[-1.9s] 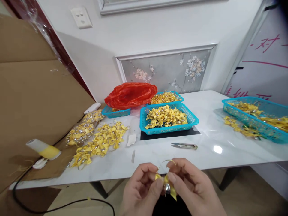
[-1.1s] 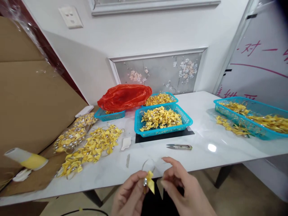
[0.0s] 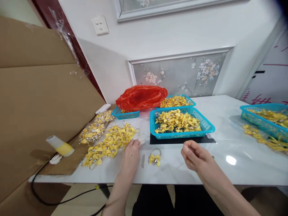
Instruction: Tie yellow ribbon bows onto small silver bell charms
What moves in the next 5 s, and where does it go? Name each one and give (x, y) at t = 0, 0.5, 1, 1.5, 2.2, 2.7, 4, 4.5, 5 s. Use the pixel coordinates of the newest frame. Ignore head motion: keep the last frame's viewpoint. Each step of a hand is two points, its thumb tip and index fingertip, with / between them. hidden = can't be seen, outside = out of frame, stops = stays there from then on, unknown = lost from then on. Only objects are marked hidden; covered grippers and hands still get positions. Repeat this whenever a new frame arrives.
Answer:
yellow bow with silver bell and hoop: (155, 159) (155, 159) (155, 159) (155, 159) (155, 159) (155, 159) (155, 159) (155, 159) (161, 160)
needle with yellow thread: (181, 165) (181, 167) (182, 169) (183, 172) (177, 182) (182, 186) (196, 198) (194, 195) (194, 193)
left hand: (142, 145)/(141, 146) (146, 146)/(144, 145) (145, 147)/(145, 146) (157, 159)/(161, 159) (163, 176)/(166, 182) (178, 193)/(184, 202) (181, 212)/(168, 207) (151, 156)/(153, 150) (156, 157)/(157, 165)
right hand: (182, 143)/(186, 153) (181, 146)/(183, 157) (180, 147)/(183, 160) (180, 149)/(182, 162) (187, 176)/(186, 187) (198, 172)/(197, 182) (210, 163)/(212, 177) (198, 167)/(201, 181) (192, 167)/(187, 173)

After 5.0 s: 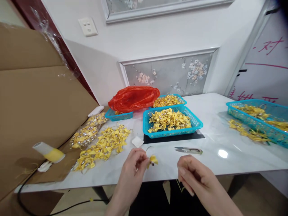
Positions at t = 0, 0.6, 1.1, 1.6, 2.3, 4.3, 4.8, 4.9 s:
yellow bow with silver bell and hoop: (153, 160) (171, 183) (167, 184) (164, 185) (152, 174) (170, 198) (169, 191) (169, 191)
needle with yellow thread: (181, 188) (177, 204) (180, 199) (183, 194) (151, 187) hidden hidden hidden
left hand: (148, 157)/(148, 165) (166, 180)/(156, 161) unknown
right hand: (179, 164)/(176, 170) (172, 175)/(178, 192) unknown

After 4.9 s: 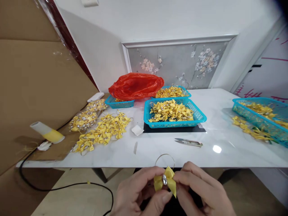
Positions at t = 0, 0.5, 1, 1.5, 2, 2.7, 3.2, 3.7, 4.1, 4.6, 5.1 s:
right hand: (177, 181)/(169, 188) (176, 181)/(164, 185) (175, 182)/(163, 184) (176, 182)/(165, 190) (175, 180)/(165, 186) (173, 183)/(165, 187) (172, 185)/(165, 181) (170, 186)/(164, 181) (168, 186)/(162, 186) stops

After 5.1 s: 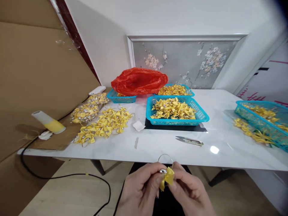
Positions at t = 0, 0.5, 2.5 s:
yellow bow with silver bell and hoop: (167, 175) (166, 173) (169, 167)
needle with yellow thread: hidden (167, 183) (175, 190)
left hand: (162, 172)/(171, 174) (160, 175)/(170, 172) (173, 172)/(168, 167)
right hand: (169, 179)/(162, 179) (171, 177)/(164, 177) (184, 172)/(175, 171)

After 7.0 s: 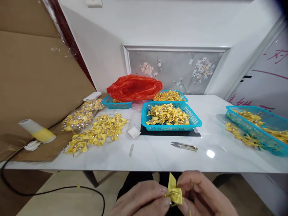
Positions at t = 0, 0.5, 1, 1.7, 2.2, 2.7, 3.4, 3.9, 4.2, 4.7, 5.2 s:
yellow bow with silver bell and hoop: hidden hidden (166, 189) (164, 182) (156, 170) (152, 169) (166, 193) (171, 203) (173, 205) (173, 205) (172, 198)
needle with yellow thread: hidden hidden hidden (163, 204) (154, 192) (154, 194) (159, 210) (162, 213) (163, 215) (175, 192) (174, 189)

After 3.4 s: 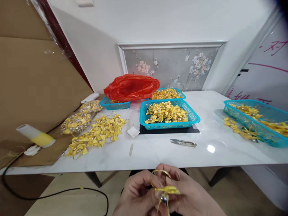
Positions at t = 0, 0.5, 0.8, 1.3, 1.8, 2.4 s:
yellow bow with silver bell and hoop: (166, 190) (170, 199) (172, 201) (173, 201) (172, 194) (177, 207)
needle with yellow thread: (159, 206) (162, 209) (163, 212) (174, 188) (174, 185) (181, 184)
right hand: (165, 179)/(159, 177) (166, 180)/(165, 182) (167, 182)/(171, 185) (175, 160)/(178, 164) (178, 174)/(171, 180) (181, 157)/(176, 158)

